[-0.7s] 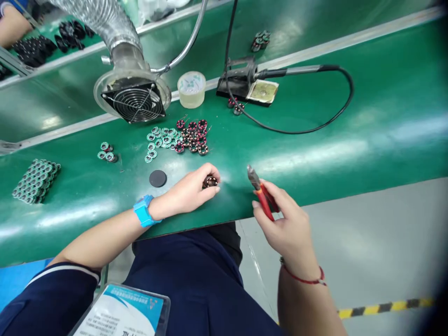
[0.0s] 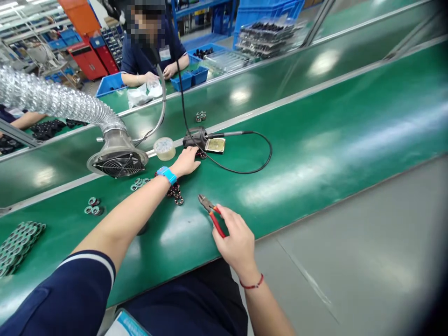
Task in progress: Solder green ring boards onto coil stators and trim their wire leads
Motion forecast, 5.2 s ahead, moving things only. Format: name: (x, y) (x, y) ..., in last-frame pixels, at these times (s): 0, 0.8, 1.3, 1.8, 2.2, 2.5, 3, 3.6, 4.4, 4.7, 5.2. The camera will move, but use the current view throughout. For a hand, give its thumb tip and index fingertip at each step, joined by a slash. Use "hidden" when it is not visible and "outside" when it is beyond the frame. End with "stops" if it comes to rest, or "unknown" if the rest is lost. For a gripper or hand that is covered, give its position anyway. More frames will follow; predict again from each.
red-handled cutting pliers: (213, 214) (212, 214) (230, 221) (181, 226) (175, 237) (165, 256) (163, 252) (163, 236) (178, 235) (186, 254) (187, 259)
red coil stator: (197, 159) (198, 171) (184, 204) (164, 240) (156, 265) (149, 284) (147, 273) (149, 253) (147, 266) (149, 262) (146, 250)
copper coil stator: (203, 155) (204, 170) (201, 183) stops
left hand: (198, 162)/(199, 149) (205, 176)/(204, 173) (195, 206)/(192, 196) (162, 252)/(156, 225) (155, 275)/(157, 255) (152, 290)/(159, 283) (144, 276)/(148, 259) (147, 251)/(149, 241) (153, 254)/(150, 264) (154, 248)/(154, 256) (153, 247)/(157, 254)
right hand: (218, 224)/(216, 206) (219, 233)/(216, 207) (228, 230)/(229, 213) (166, 250)/(167, 241) (160, 259)/(161, 265) (153, 278)/(154, 282) (152, 279)/(149, 273) (155, 258)/(153, 254) (175, 251)/(173, 255) (186, 269)/(181, 266) (191, 273)/(184, 268)

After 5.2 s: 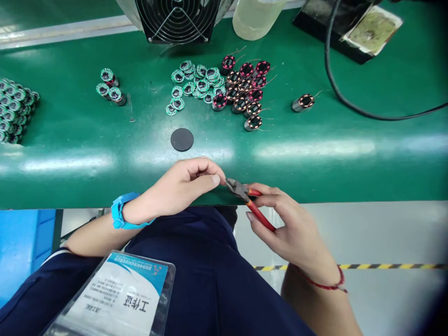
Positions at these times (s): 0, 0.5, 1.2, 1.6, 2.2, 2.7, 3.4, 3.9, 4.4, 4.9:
red-handled cutting pliers: (250, 199) (251, 201) (250, 198) (249, 199) (251, 199) (247, 196) (246, 196) (309, 167) (320, 167) (333, 171)
red coil stator: (201, 175) (200, 177) (199, 190) (199, 192) (202, 198) (199, 197) (201, 198) hidden hidden hidden
copper coil stator: (303, 103) (303, 103) (303, 103) (303, 103) (303, 103) (303, 103) (303, 103) (303, 103) (303, 103) (327, 103)
left hand: (221, 177)/(222, 186) (221, 179)/(222, 188) (224, 189)/(229, 200) (221, 191)/(228, 202) (217, 182)/(229, 200) (212, 185)/(218, 204) (214, 182)/(216, 203) (251, 165)/(261, 151) (298, 108)/(310, 85) (331, 120)/(340, 106)
right hand: (250, 212)/(249, 208) (252, 212)/(250, 211) (251, 209)/(249, 206) (250, 209)/(246, 206) (252, 208)/(250, 208) (248, 205)/(246, 205) (248, 205)/(243, 205) (291, 180)/(298, 173) (303, 182)/(310, 177) (306, 181)/(308, 175)

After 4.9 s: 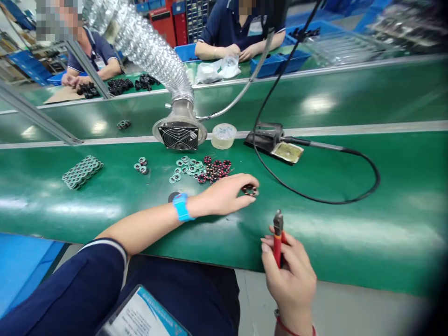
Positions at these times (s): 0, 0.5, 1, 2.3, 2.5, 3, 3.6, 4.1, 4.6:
red-handled cutting pliers: (278, 239) (208, 206) (189, 201) (192, 208) (197, 207) (185, 206) (198, 227) (192, 232) (195, 232)
copper coil stator: (249, 190) (199, 217) (187, 224) (182, 226) (180, 224) (183, 233) (171, 222) (170, 223) hidden
left hand: (253, 200)/(258, 193) (200, 219)/(201, 213) (187, 226)/(194, 220) (187, 236)/(190, 224) (184, 228)/(188, 226) (189, 225)/(184, 240) (183, 220)/(186, 233) (184, 219)/(183, 233) (183, 215)/(190, 226)
right hand: (264, 246)/(262, 239) (197, 221)/(198, 210) (187, 222)/(189, 221) (190, 226)/(189, 229) (195, 225)/(194, 229) (189, 226)/(187, 224) (210, 250)/(211, 245) (209, 258)/(205, 253) (211, 254)/(208, 253)

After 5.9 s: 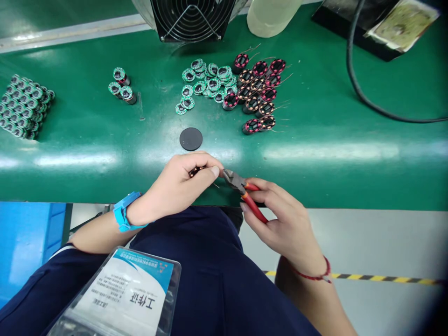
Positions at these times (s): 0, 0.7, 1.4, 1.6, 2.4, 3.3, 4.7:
red-handled cutting pliers: (246, 192) (253, 190) (245, 193) (245, 194) (344, 132) stops
soldering iron: outside outside outside outside outside hidden (254, 164)
copper coil stator: (197, 172) (201, 170) (198, 169) (198, 170) (236, 173) hidden hidden
pile of red and copper coil stators: (255, 90) (255, 90) (255, 90) (255, 90) (255, 90) (268, 111) (129, 157)
left hand: (218, 168)/(224, 181) (218, 172)/(224, 177) (218, 169)/(218, 181) (218, 170)/(218, 180) (248, 179)/(250, 177) (312, 132)/(297, 100) (141, 161)/(153, 141)
right hand: (244, 203)/(243, 202) (249, 201)/(247, 201) (245, 204)/(240, 202) (244, 203)/(241, 204) outside/(435, 51) unknown

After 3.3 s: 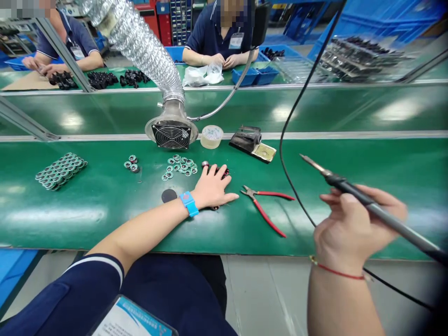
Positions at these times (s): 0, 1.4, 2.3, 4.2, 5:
soldering iron: (357, 196) (197, 212) (225, 224) (200, 209) (203, 196)
pile of red and copper coil stators: (215, 183) (125, 204) (116, 168) stops
left hand: (237, 197)/(230, 179) (132, 208)/(144, 195) (201, 179)/(210, 166) (135, 230)/(136, 223) (146, 165)/(144, 159)
right hand: (339, 191)/(357, 189) (194, 210)/(197, 198) (214, 227)/(216, 214) (193, 207)/(194, 192) (199, 208)/(198, 197)

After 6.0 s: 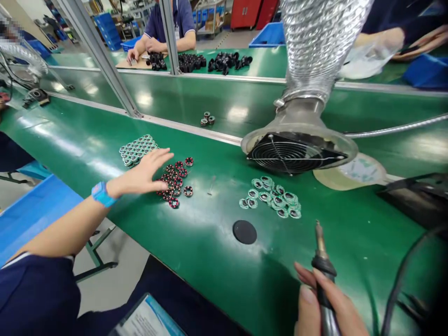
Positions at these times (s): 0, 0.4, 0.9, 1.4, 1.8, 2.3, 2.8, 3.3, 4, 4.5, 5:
soldering iron: (325, 287) (360, 331) (340, 304) (299, 289) (286, 265) (285, 258) (290, 253) (271, 246) (274, 244) (288, 246) (290, 247)
red and copper coil stator: (188, 191) (188, 191) (214, 188) (261, 289) (254, 274) (250, 258) (249, 244) (243, 244) (249, 235) stops
green ring board: (244, 203) (244, 203) (244, 203) (244, 203) (244, 203) (244, 203) (244, 203) (244, 203) (244, 203) (239, 202) (247, 231)
left hand: (172, 187)/(175, 155) (194, 199)/(198, 165) (216, 188)/(214, 184) (247, 267)/(253, 249) (247, 256)/(242, 257) (246, 248)/(236, 244) (245, 233)/(234, 236) (243, 240)/(234, 236) (243, 203)/(243, 198) (240, 204)/(244, 203) (251, 223)/(251, 209)
right hand: (298, 288)/(307, 270) (319, 305)/(330, 283) (294, 282)/(304, 258) (244, 278)/(275, 253) (241, 267)/(259, 252) (238, 258)/(254, 243) (239, 248)/(266, 236) (233, 248)/(246, 232) (248, 241)/(261, 221) (259, 246)/(272, 229) (247, 245)/(268, 229)

